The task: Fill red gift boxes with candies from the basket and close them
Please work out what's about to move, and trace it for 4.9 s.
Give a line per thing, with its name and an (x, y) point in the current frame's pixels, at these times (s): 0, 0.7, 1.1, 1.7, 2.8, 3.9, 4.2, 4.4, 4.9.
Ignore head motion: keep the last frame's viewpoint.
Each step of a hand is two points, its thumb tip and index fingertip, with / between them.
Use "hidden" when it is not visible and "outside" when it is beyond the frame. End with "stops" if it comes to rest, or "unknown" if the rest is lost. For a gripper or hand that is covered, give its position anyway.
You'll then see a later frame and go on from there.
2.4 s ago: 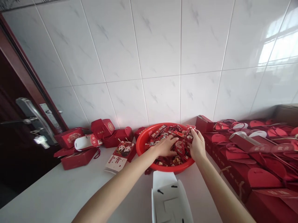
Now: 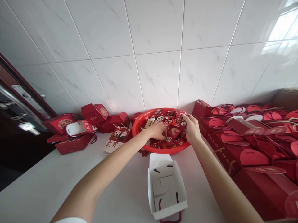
red gift box with round gold emblem: (166, 188) (166, 188) (166, 188) (166, 188) (167, 197) (174, 196) (180, 201) (183, 203) (183, 206)
handful of red wrapped candies: (182, 120) (181, 120) (181, 121) (180, 126) (159, 221) (159, 221) (159, 221) hidden hidden
left hand: (163, 139)/(164, 140) (162, 137)/(165, 136) (166, 126)/(167, 124) (164, 144)/(166, 142) (151, 183)/(157, 176) (151, 199)/(162, 172) (158, 216)/(173, 193) outside (174, 204)/(172, 193)
right hand: (181, 113)/(181, 116) (182, 114)/(181, 115) (180, 114)/(181, 116) (174, 115)/(175, 117) (156, 183)/(161, 197) (197, 214)/(197, 193) (197, 203)/(205, 194) (195, 199)/(203, 190) (194, 199)/(189, 189)

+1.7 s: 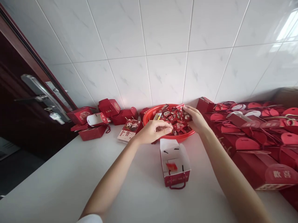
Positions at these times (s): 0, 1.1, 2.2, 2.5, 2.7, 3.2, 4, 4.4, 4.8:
red gift box with round gold emblem: (175, 164) (175, 168) (180, 170) (185, 174) (187, 175) (187, 177) (181, 164) stops
handful of red wrapped candies: (186, 115) (173, 170) (173, 170) (173, 170) hidden hidden hidden hidden hidden
left hand: (173, 130)/(173, 130) (163, 158)/(166, 155) (163, 168)/(170, 152) (169, 178)/(179, 165) (171, 187)/(182, 185) (180, 172)/(178, 166) (181, 164)/(180, 156) (182, 164)/(179, 157) (184, 164)/(180, 156)
right hand: (181, 107)/(181, 109) (168, 153)/(172, 163) (198, 176)/(198, 166) (197, 172)/(204, 168) (196, 170)/(203, 165) (196, 168)/(192, 163) (193, 154)/(193, 160) (191, 159)/(192, 162) (212, 153)/(210, 155)

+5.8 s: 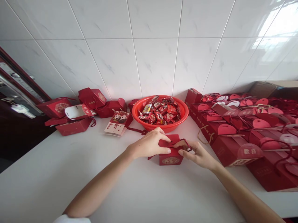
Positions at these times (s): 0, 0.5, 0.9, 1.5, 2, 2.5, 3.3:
red gift box with round gold emblem: (170, 151) (171, 151) (176, 149) (173, 152) (167, 148) (174, 149) (179, 147)
left hand: (172, 152)/(172, 143) (162, 147)/(171, 135) (157, 126)/(162, 119) (163, 124)/(174, 119) (171, 138)/(178, 118) (172, 142)/(171, 120) (178, 144)/(173, 142)
right hand: (178, 150)/(173, 149) (182, 147)/(179, 147) (187, 134)/(188, 139) (175, 134)/(185, 137) (161, 134)/(178, 135) (169, 128)/(173, 131) (181, 128)/(182, 135)

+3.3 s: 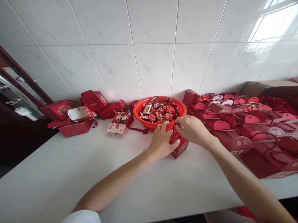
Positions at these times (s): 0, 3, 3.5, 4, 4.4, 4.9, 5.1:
red gift box with double-happiness label: (81, 113) (81, 113) (81, 113) (81, 113) (81, 113) (86, 109) (89, 108)
left hand: (177, 140)/(173, 138) (187, 155)/(185, 161) (187, 157)/(186, 162) (183, 145)/(183, 150) (81, 107)/(82, 103) unknown

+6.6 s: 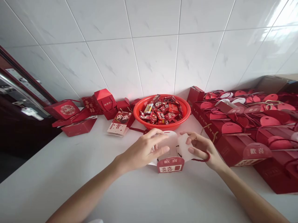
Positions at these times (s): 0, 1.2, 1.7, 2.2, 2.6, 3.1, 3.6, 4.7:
red gift box with double-happiness label: (169, 155) (167, 150) (159, 149) stops
handful of red wrapped candies: hidden hidden hidden hidden (157, 96) (163, 96) (161, 99) (163, 101)
left hand: (170, 151)/(172, 139) (174, 161)/(170, 142) (152, 103)/(154, 104) (156, 111)/(157, 105) (161, 99)/(163, 102) (169, 90)/(168, 95) (167, 93)/(165, 95) (168, 95)/(167, 97)
right hand: (187, 147)/(189, 146) (181, 135)/(177, 137) (171, 100)/(170, 101) (169, 102)/(168, 103) (167, 102)/(168, 103) (165, 103)/(163, 103) (163, 105)/(163, 104) (165, 102)/(164, 103)

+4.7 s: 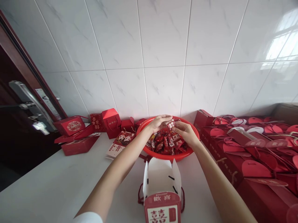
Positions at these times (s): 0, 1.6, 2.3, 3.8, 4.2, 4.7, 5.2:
handful of red wrapped candies: (169, 125) (181, 127) (182, 128) (178, 129) (181, 127) stops
left hand: (175, 119)/(174, 120) (160, 133)/(162, 130) (168, 118)/(166, 121) (177, 117)/(177, 123) (178, 129)/(175, 134) (174, 149)/(170, 141) (172, 136)/(172, 135)
right hand: (171, 128)/(171, 127) (181, 120)/(183, 121) (181, 121)/(184, 122) (178, 123)/(177, 123) (183, 120)/(183, 121) stops

